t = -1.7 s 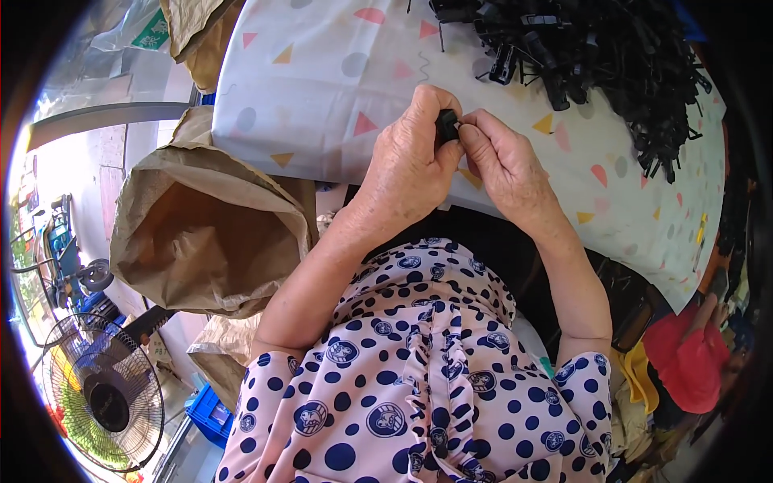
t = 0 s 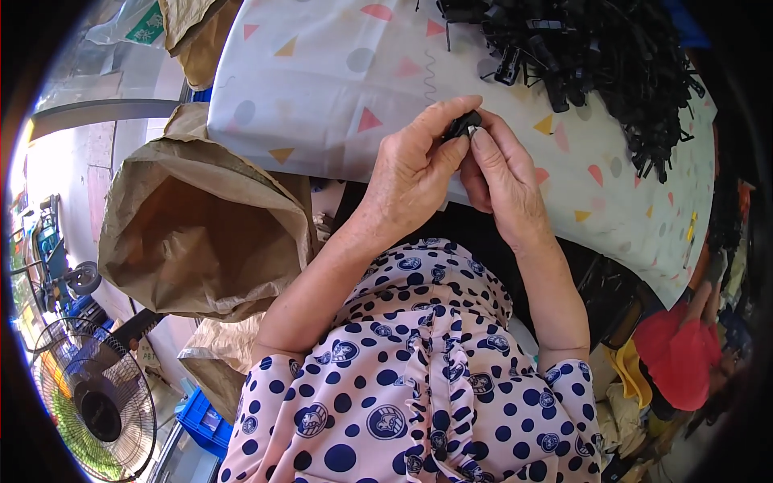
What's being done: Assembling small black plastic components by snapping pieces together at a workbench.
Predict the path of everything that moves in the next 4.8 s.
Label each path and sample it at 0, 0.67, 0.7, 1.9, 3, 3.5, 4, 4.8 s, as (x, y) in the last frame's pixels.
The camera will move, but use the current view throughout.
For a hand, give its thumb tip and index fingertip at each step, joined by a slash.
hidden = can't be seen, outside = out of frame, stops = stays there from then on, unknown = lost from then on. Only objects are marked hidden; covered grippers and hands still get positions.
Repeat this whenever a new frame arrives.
small black plastic piece: (460, 126) (446, 118) (446, 120) hidden hidden hidden hidden hidden
small black plastic piece: hidden (541, 56) (539, 54) (473, 141) (465, 145) (463, 145) (469, 150) (479, 162)
thin metal blade: (472, 130) hidden hidden (500, 128) (484, 134) hidden hidden (505, 146)
left hand: (460, 143)/(474, 103) (453, 122)/(458, 94) (452, 121)/(459, 101) (468, 168)/(475, 116) (468, 166)/(474, 123) (468, 161)/(475, 121) (464, 169)/(473, 112) (480, 184)/(486, 124)
right hand: (482, 126)/(454, 113) (520, 81)/(530, 59) (523, 75)/(534, 55) (481, 147)/(484, 131) (481, 144)/(479, 159) (488, 150)/(471, 157) (488, 149)/(472, 160) (485, 156)/(494, 163)

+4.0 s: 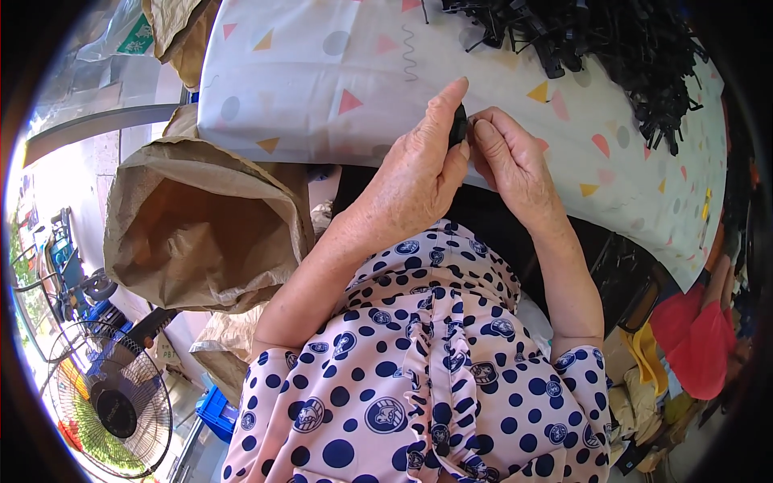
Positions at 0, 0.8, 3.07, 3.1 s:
small black plastic piece: (458, 124) (470, 137) (477, 128) (474, 125)
left hand: (454, 146)/(459, 85) (472, 160)/(474, 96) (476, 141)/(494, 99) (473, 137)/(489, 95)
right hand: (478, 122)/(464, 136) (475, 130)/(486, 137) (487, 130)/(476, 128) (495, 126)/(475, 121)

